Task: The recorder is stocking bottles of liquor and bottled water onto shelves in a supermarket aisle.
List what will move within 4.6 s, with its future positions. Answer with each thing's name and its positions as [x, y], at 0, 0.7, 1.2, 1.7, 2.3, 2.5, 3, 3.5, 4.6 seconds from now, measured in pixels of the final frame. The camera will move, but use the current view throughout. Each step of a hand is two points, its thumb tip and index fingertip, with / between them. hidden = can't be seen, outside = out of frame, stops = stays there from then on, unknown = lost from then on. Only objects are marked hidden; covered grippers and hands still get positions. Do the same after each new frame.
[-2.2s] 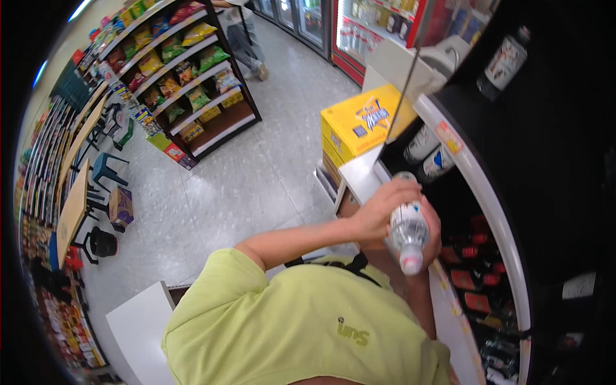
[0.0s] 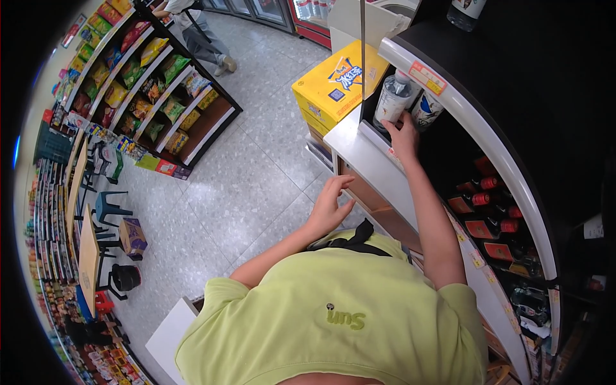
clear liquor bottle with white and red-brown label: [466, 10] [466, 10] [466, 10] [466, 10] [466, 10] outside [481, 1] [551, 74] [428, 128]
left hand: [352, 202]/[353, 178] [355, 203]/[355, 180] [356, 203]/[357, 180] [360, 201]/[363, 181] [347, 202]/[350, 184] [336, 203]/[336, 185] [338, 200]/[337, 183] [351, 200]/[353, 182] [347, 207]/[350, 191]
right hand: [383, 122]/[397, 112] [381, 122]/[396, 110] [382, 135]/[395, 121] [487, 211]/[499, 183] outside/[502, 0] outside outside [588, 110]/[582, 87] [416, 131]/[440, 113]

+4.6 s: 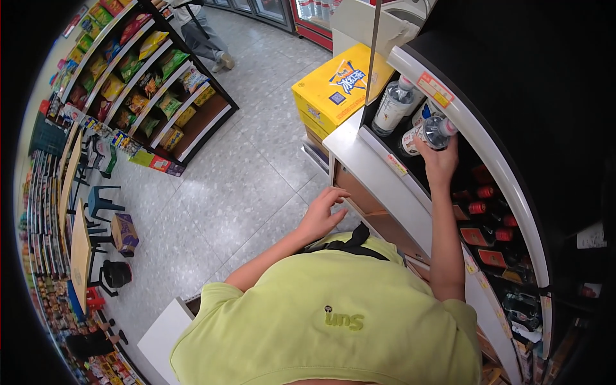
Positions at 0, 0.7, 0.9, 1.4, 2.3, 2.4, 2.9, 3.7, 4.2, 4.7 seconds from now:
clear liquor bottle with white and red-brown label: [428, 136] [415, 128] [413, 128] [406, 130] [415, 126] [415, 126] [416, 125] [415, 129] stops
right hand: [416, 139]/[441, 121] [406, 126]/[430, 113] [400, 136]/[424, 126] [387, 144]/[411, 136] [394, 143]/[412, 139] [393, 143]/[411, 139] [395, 143]/[411, 137] [422, 101]/[432, 95] [430, 109]/[435, 97] [430, 108]/[433, 100]

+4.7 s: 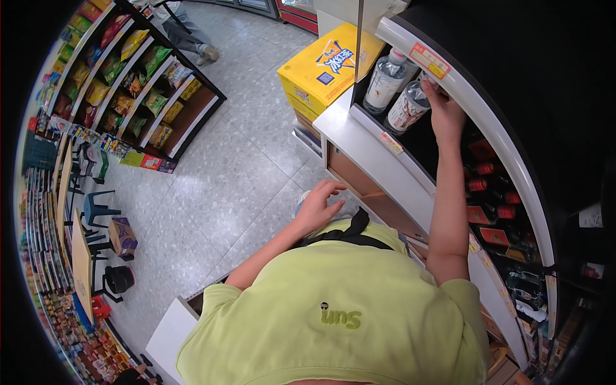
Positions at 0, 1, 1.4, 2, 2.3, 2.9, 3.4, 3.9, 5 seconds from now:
right hand: [423, 82]/[426, 74] [394, 55]/[404, 50] [391, 61]/[395, 55] [388, 60]/[398, 50] [390, 61]/[396, 52] [389, 82]/[396, 60] [441, 123]/[432, 120] [423, 99]/[429, 89] [421, 110]/[439, 103]

